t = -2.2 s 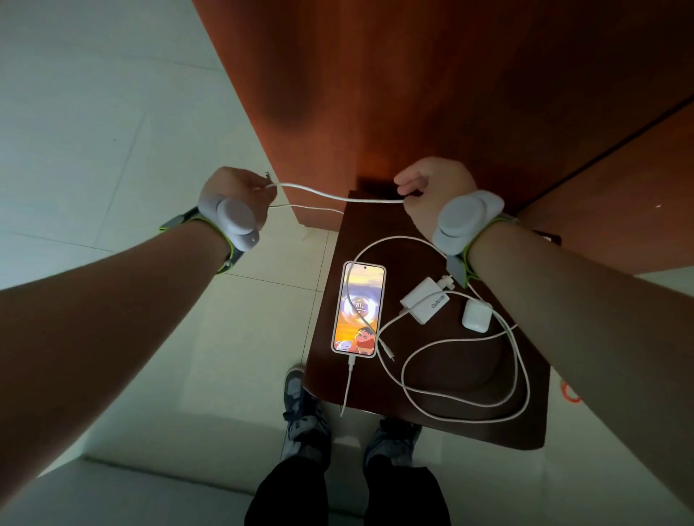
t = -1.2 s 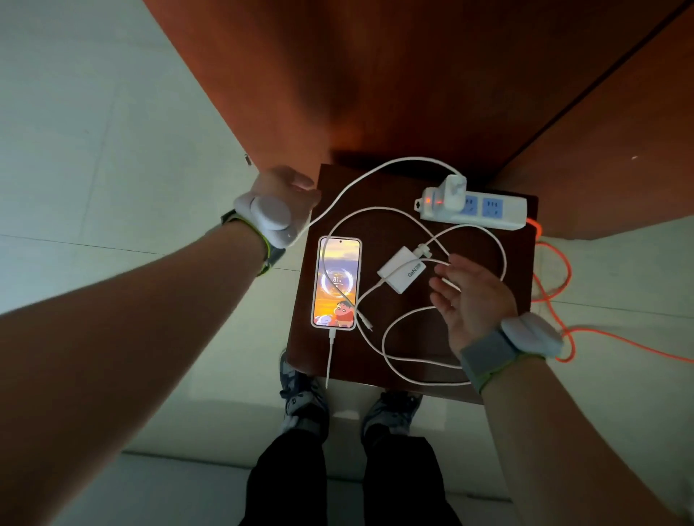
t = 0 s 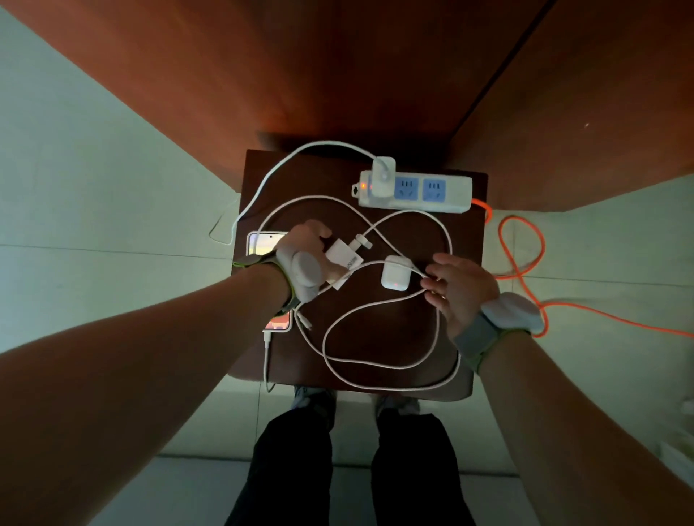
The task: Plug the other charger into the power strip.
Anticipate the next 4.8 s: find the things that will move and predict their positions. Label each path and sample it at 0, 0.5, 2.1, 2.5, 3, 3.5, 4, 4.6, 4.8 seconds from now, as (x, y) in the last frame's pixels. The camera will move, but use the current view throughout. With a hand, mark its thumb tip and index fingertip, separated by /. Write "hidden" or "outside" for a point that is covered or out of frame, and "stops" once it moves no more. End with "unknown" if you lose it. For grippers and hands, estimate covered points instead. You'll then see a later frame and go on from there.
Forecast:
white charger brick: (343, 261) (343, 254) (454, 168) (448, 172) (450, 177) (458, 178) (462, 182) (470, 180) (470, 180)
long off-white charging cable: (385, 388) (385, 388) (460, 303) (446, 296) (450, 297) (447, 298) (437, 300) (443, 304) (448, 293)
left hand: (345, 273)/(327, 237) (352, 272)/(333, 232) (451, 185)/(453, 151) (433, 185)/(441, 149) (433, 192)/(445, 148) (440, 188)/(450, 153) (443, 188)/(452, 160) (406, 237)/(428, 219) (388, 279)/(417, 267)
right hand: (447, 265)/(433, 259) (463, 272)/(454, 261) (483, 207)/(482, 165) (464, 235)/(461, 184) (474, 242)/(465, 187) (473, 245)/(466, 187) (471, 247)/(462, 189) (449, 294)/(448, 257) (438, 303)/(436, 291)

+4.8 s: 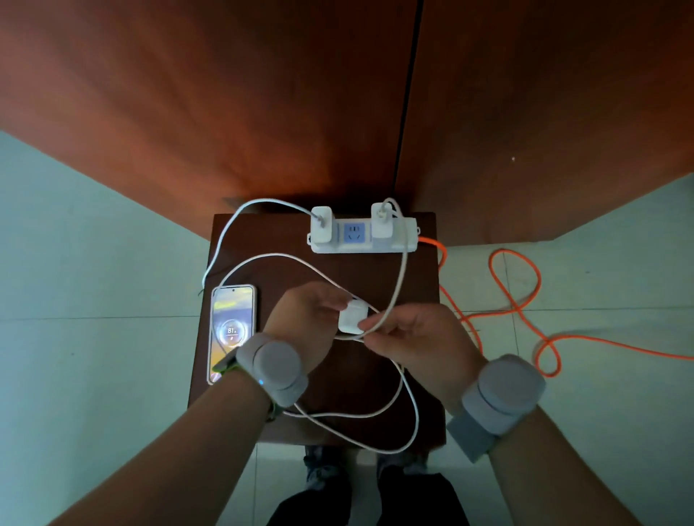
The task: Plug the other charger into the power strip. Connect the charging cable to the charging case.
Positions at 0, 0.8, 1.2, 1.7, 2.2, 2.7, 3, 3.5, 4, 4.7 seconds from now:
long off-white charging cable: (374, 330) (289, 340) outside hidden hidden hidden hidden hidden hidden hidden
left hand: (327, 321)/(350, 307) (293, 356)/(309, 395) (320, 295)/(405, 309) unknown
right hand: (363, 340)/(356, 328) (364, 349)/(345, 302) unknown

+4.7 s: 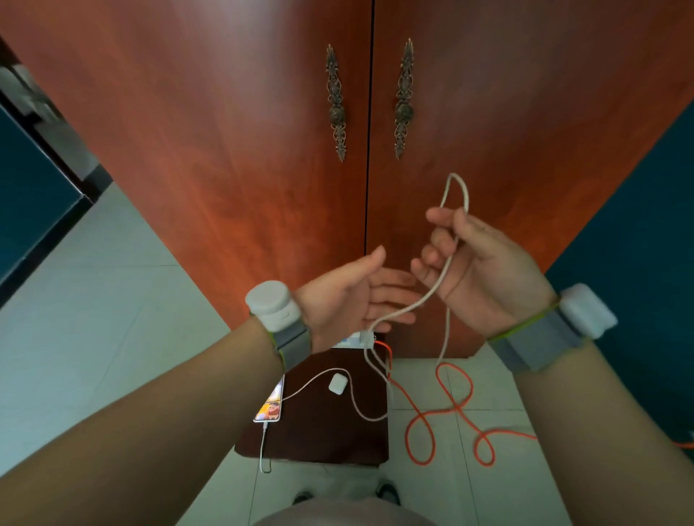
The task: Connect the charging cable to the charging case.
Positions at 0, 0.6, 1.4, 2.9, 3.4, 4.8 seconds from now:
long off-white charging cable: (448, 264) (422, 240) (389, 244) (458, 313) (415, 365) (339, 406)
left hand: (386, 253)/(421, 287) (361, 308)/(372, 327) (388, 261)/(402, 270) (289, 346)/(281, 353) (308, 344)/(312, 341) (338, 375)/(337, 368)
right hand: (451, 210)/(425, 213) (523, 199)/(491, 198) (356, 318)/(350, 323) (575, 296)/(570, 291) unknown

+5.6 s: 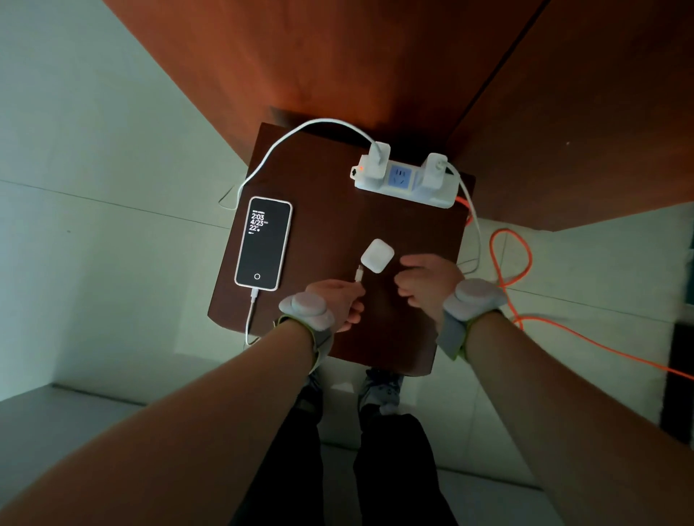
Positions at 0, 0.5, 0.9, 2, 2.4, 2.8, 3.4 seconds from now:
long off-white charging cable: (359, 277) (345, 274) (355, 276) (358, 275) (360, 276) (361, 281) (368, 305)
white earbud charging case: (377, 256) (377, 252) (368, 245) (365, 253) (367, 254) (365, 260) (378, 262)
left hand: (364, 284)/(367, 295) (346, 282)/(350, 290) (355, 285)/(358, 293) (357, 280)/(361, 288) (361, 283)/(366, 292) (364, 288)/(369, 296) (358, 296)/(364, 259)
right hand: (397, 282)/(399, 263) (364, 251)/(388, 241) (367, 239)/(373, 232) (367, 245)/(369, 238) (369, 247)/(369, 239) (368, 251)/(370, 241) (379, 255)/(388, 242)

